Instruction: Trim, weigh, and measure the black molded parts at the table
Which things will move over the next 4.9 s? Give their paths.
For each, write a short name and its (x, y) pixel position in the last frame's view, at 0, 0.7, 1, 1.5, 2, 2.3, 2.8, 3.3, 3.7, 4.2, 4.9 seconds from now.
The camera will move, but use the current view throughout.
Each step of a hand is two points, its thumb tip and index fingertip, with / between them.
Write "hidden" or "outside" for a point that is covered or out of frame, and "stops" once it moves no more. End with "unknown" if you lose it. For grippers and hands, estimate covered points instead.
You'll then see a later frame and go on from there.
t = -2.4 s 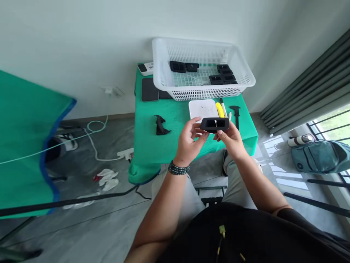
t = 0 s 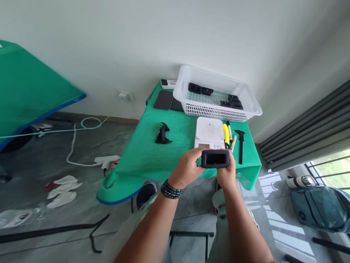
black rectangular molded part: (215, 159) (214, 149) (218, 153) (217, 157) (216, 164) (215, 164) (210, 159) (210, 153) stops
left hand: (207, 161)/(214, 153) (208, 152)/(210, 147) (210, 155)/(213, 149) (208, 160)/(211, 160) (208, 167)/(210, 164) (207, 167)/(212, 163) (202, 165)/(205, 158) (204, 160)/(205, 153) (207, 159)/(208, 154) (208, 161)/(209, 158) (206, 159)/(206, 162)
right hand: (217, 161)/(215, 156) (201, 168)/(223, 139) (201, 162)/(221, 144) (198, 166)/(218, 150) (197, 175)/(220, 152) (196, 173)/(223, 149) (193, 170)/(210, 157) (195, 166)/(210, 151) (197, 164)/(212, 150) (198, 163)/(213, 150) (196, 161)/(213, 149)

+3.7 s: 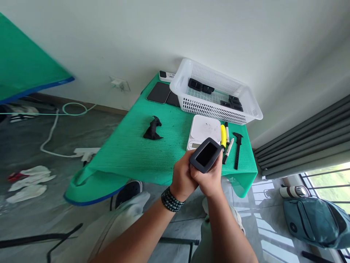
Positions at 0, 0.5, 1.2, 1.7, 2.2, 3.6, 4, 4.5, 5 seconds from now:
left hand: (200, 162)/(203, 156) (201, 165)/(203, 161) (199, 162)/(199, 166) (199, 162)/(199, 166) (198, 162)/(194, 169) (205, 165)/(207, 157) (202, 164)/(207, 154) (198, 161)/(203, 152) (201, 162)/(206, 154)
right hand: (188, 168)/(207, 153) (189, 166)/(208, 153) (187, 164)/(208, 151) (186, 164)/(207, 152) (185, 167)/(202, 154) (189, 167)/(209, 154) (198, 164)/(206, 153) (200, 165)/(198, 156) (212, 172)/(203, 145)

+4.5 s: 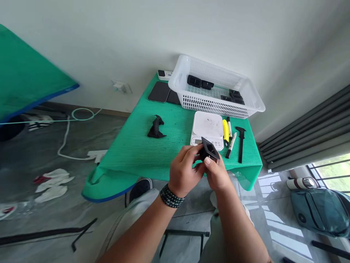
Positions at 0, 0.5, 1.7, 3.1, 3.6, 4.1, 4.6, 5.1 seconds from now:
black rectangular molded part: (209, 150) (212, 151) (223, 152) (212, 148) (213, 149) (212, 149) (209, 154) (209, 160)
left hand: (201, 156)/(205, 146) (203, 156)/(208, 148) (205, 160)/(204, 154) (207, 158)/(207, 146) (203, 157)/(207, 148) (203, 157)/(207, 149) (206, 159)/(207, 151) (209, 165)/(208, 156)
right hand: (203, 159)/(200, 150) (214, 165)/(205, 140) (242, 151)/(206, 154) (207, 165)/(206, 141) (198, 159)/(208, 148) (195, 158)/(209, 148) (189, 166)/(212, 148) (188, 176)/(215, 154)

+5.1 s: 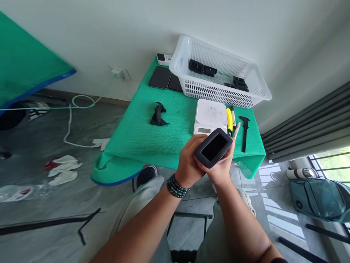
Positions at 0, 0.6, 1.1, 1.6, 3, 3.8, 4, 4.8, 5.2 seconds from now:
black rectangular molded part: (213, 148) (208, 165) (209, 166) (210, 156) (209, 132) (205, 112) (207, 117) stops
left hand: (213, 153)/(212, 143) (203, 177)/(205, 157) (201, 173)/(202, 162) (202, 162)/(206, 151) (214, 145)/(201, 125) (207, 119)/(203, 114) (211, 123)/(207, 117) (207, 125)/(209, 125) (212, 136)/(214, 136)
right hand: (192, 162)/(219, 141) (185, 187)/(215, 149) (184, 187)/(219, 153) (187, 173)/(218, 144) (192, 144)/(214, 124) (225, 121)/(226, 117) (220, 125)/(222, 120) (220, 136)/(223, 128) (222, 137)/(227, 129)

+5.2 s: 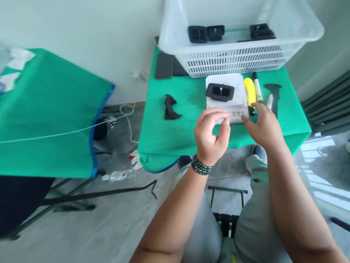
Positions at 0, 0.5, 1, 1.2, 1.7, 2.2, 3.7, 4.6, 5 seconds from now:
yellow and black utility knife: (250, 95) (250, 95) (250, 96) (250, 95) (254, 90) (257, 86) (273, 117) (242, 111) (239, 111)
white marker with black cap: (270, 102) (271, 104) (271, 104) (271, 103) (269, 100) hidden (273, 110) stops
left hand: (226, 119)/(229, 118) (234, 127)/(237, 127) (228, 121)/(228, 121) (227, 116)/(226, 116) (226, 107)/(224, 109) (230, 105)/(226, 106) (255, 130)/(256, 121) (252, 131)/(245, 135) (244, 128)/(237, 140)
right hand: (243, 116)/(248, 104) (251, 118)/(253, 107) (251, 115)/(251, 111) (251, 113)/(252, 111) (258, 107)/(254, 108) (263, 100)/(258, 103) (297, 97)/(287, 101) (245, 120)/(231, 120) (242, 119)/(228, 123)

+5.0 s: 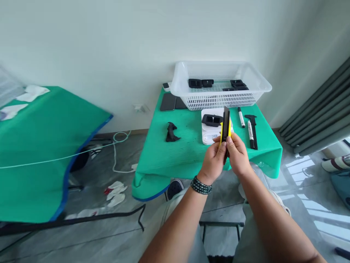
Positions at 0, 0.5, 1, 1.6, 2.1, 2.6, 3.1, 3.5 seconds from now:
black rectangular molded part: (212, 120) (212, 120) (210, 119) (209, 118) (188, 128) (187, 129) (201, 128) (211, 139)
yellow and black utility knife: (226, 131) (232, 134) (221, 129) (232, 130) (233, 138) (237, 134) (222, 132) (232, 130)
left hand: (229, 141)/(227, 154) (203, 131)/(208, 127) (198, 127)/(205, 118) (206, 123)/(205, 125) (170, 126)/(187, 124) (192, 131)/(191, 129) (197, 130)/(201, 133) (202, 142)/(209, 143)
right hand: (227, 136)/(219, 141) (234, 128)/(232, 134) (218, 131)/(221, 126) (228, 132)/(231, 126) (231, 145)/(232, 133) (235, 140)/(236, 126) (222, 140)/(219, 126) (230, 133)/(228, 125)

